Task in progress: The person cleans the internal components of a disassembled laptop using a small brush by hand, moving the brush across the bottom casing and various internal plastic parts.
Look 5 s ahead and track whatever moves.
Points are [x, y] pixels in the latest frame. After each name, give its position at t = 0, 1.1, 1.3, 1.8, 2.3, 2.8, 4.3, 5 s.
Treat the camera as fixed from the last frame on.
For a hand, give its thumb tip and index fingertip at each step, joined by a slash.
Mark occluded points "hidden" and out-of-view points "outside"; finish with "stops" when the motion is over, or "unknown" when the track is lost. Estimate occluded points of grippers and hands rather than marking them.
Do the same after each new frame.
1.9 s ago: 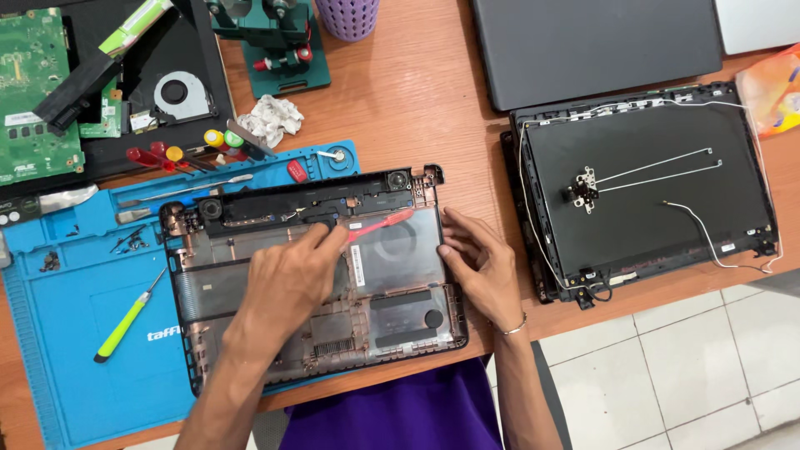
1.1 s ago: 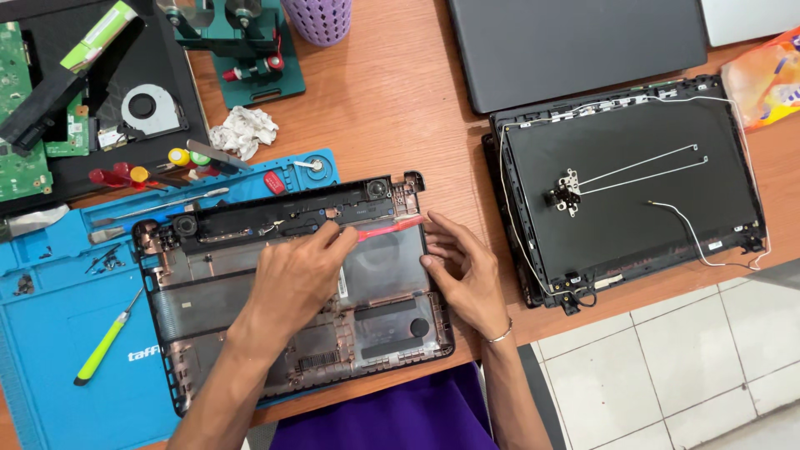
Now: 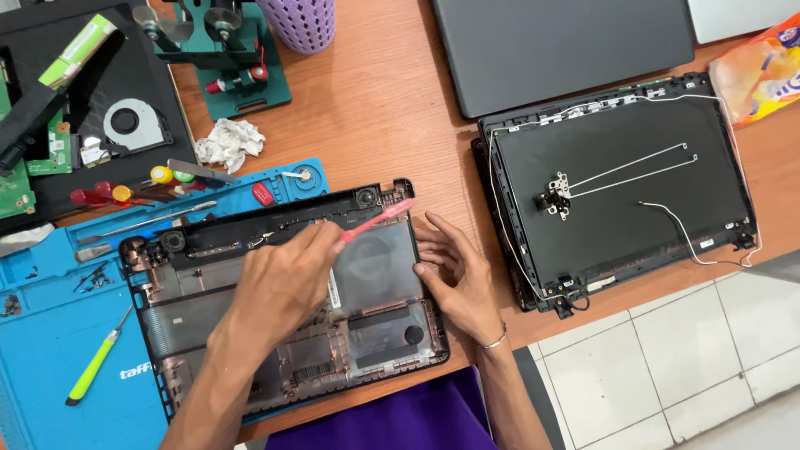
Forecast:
pink toothbrush: [369, 225] [361, 227] [357, 228] [362, 230] [351, 234] [350, 222] [334, 218] [336, 220]
left hand: [337, 247]/[330, 245] [322, 251]/[323, 241] [316, 253]/[321, 235] [314, 256]/[323, 239] [310, 259]/[310, 248] [311, 248]/[313, 230] [302, 241]/[294, 240] [304, 244]/[298, 241]

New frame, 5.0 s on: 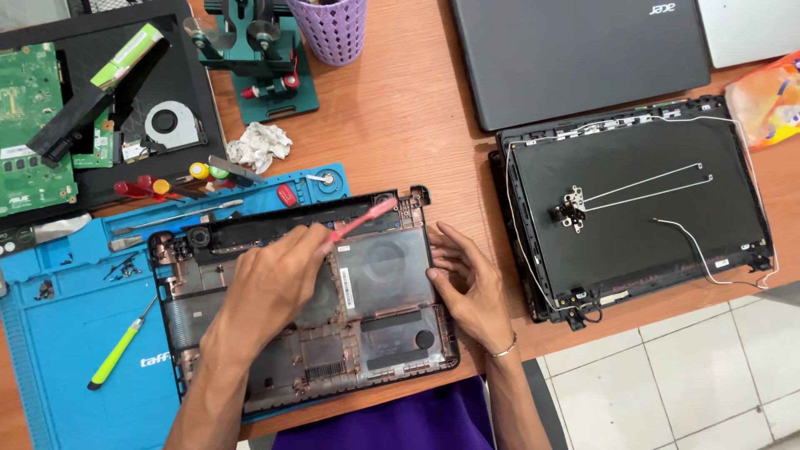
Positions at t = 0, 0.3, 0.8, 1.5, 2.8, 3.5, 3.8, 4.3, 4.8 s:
pink toothbrush: [356, 222] [357, 216] [380, 216] [381, 187] [386, 177] [387, 204] [387, 208] [383, 214] [369, 228]
left hand: [325, 243]/[319, 241] [330, 242]/[324, 237] [349, 240]/[343, 235] [341, 186]/[341, 187] [336, 165]/[352, 165] [338, 225]/[352, 209] [344, 226]/[349, 213] [342, 238]/[347, 221] [337, 250]/[336, 240]

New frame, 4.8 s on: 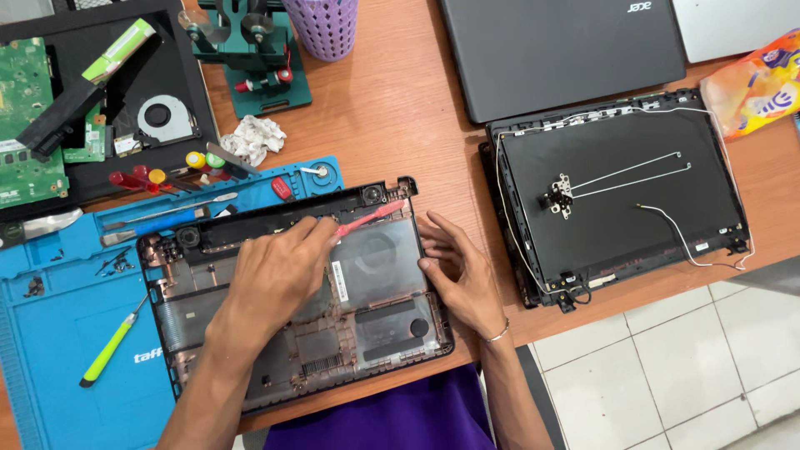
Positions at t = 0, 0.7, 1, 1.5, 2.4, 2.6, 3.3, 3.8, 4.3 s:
pink toothbrush: [362, 221] [374, 293] [373, 305] [387, 319] [402, 316] [401, 316] [407, 336] stops
left hand: [330, 243]/[329, 233] [343, 310]/[344, 304] [338, 321]/[340, 313] [347, 336]/[351, 326] [374, 341]/[367, 338] [369, 343]/[366, 340] [369, 358]/[371, 347] [376, 355]/[372, 351] [371, 365]/[369, 357]
right hand: [420, 264]/[431, 213] [430, 255]/[430, 211] [422, 260]/[428, 211] [422, 255]/[426, 211] [415, 243]/[415, 218] stops

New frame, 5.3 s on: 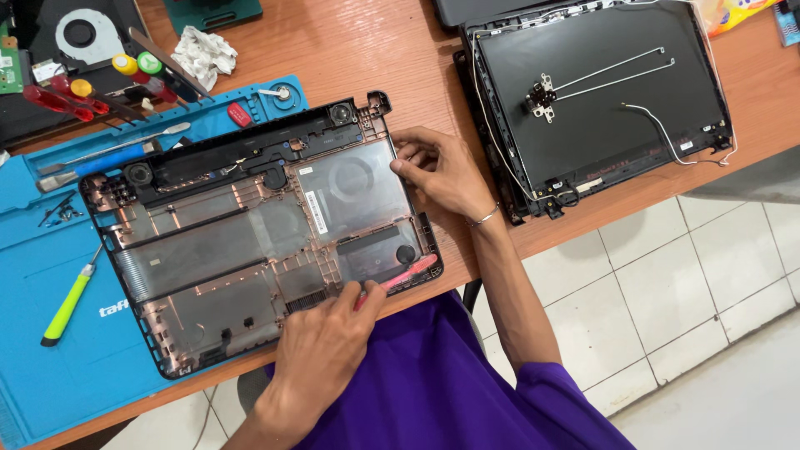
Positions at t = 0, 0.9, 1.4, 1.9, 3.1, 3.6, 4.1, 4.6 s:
pink toothbrush: [396, 279] [386, 277] [386, 285] [374, 295] [368, 296] [363, 301] [371, 287] [385, 286]
left hand: [356, 313]/[369, 290] [339, 315]/[353, 287] [340, 319]/[350, 297] [336, 320]/[332, 312] [329, 316]/[328, 308] [315, 324]/[321, 312] [327, 310]/[327, 305] [347, 306]/[344, 297]

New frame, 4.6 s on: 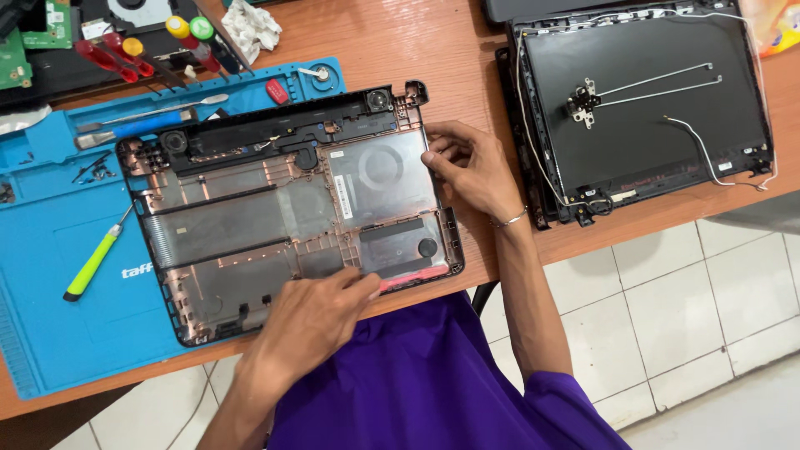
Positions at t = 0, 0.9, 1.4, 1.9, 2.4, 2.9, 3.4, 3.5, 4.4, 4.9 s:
pink toothbrush: [405, 279] [335, 289] [321, 303] [303, 310] [302, 311] [309, 317] [327, 292] [325, 286] [367, 254] [376, 244]
left hand: [366, 294]/[364, 286] [298, 313]/[296, 304] [281, 323]/[280, 315] [264, 326]/[262, 322] [263, 326]/[257, 323] [269, 328]/[268, 322] [286, 308]/[283, 301] [288, 306]/[285, 302] [331, 277]/[332, 267] [333, 267]/[335, 258]

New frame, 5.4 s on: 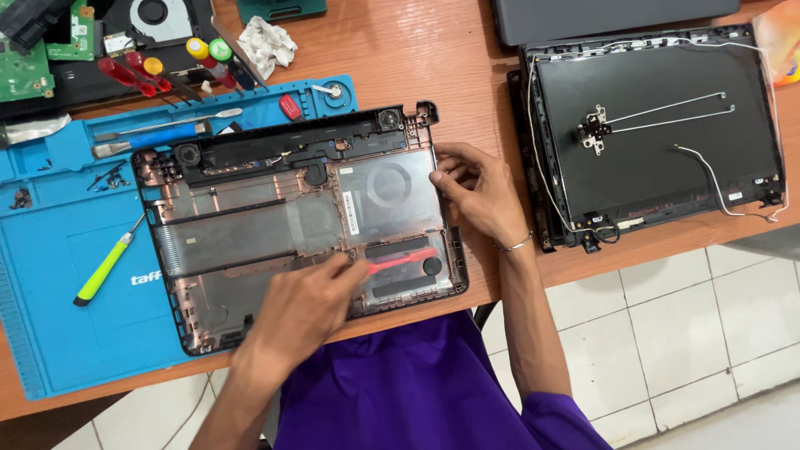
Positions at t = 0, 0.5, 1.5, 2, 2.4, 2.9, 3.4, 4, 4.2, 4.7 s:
pink toothbrush: [395, 261] [398, 270] [319, 279] [295, 301] [297, 294] [279, 308] [272, 294] [268, 299] [273, 312] [273, 291]
left hand: [353, 282]/[360, 267] [349, 288]/[359, 273] [275, 313]/[279, 293] [257, 319]/[257, 313] [262, 316]/[261, 309] [243, 323]/[243, 320] [236, 321]/[232, 318] [219, 334]/[223, 326] [218, 353]/[231, 327] [209, 351]/[228, 310]
right hand: [433, 177]/[435, 150] [434, 178]/[435, 150] [430, 180]/[432, 153] [399, 221]/[396, 192] [377, 257]/[363, 242] stops

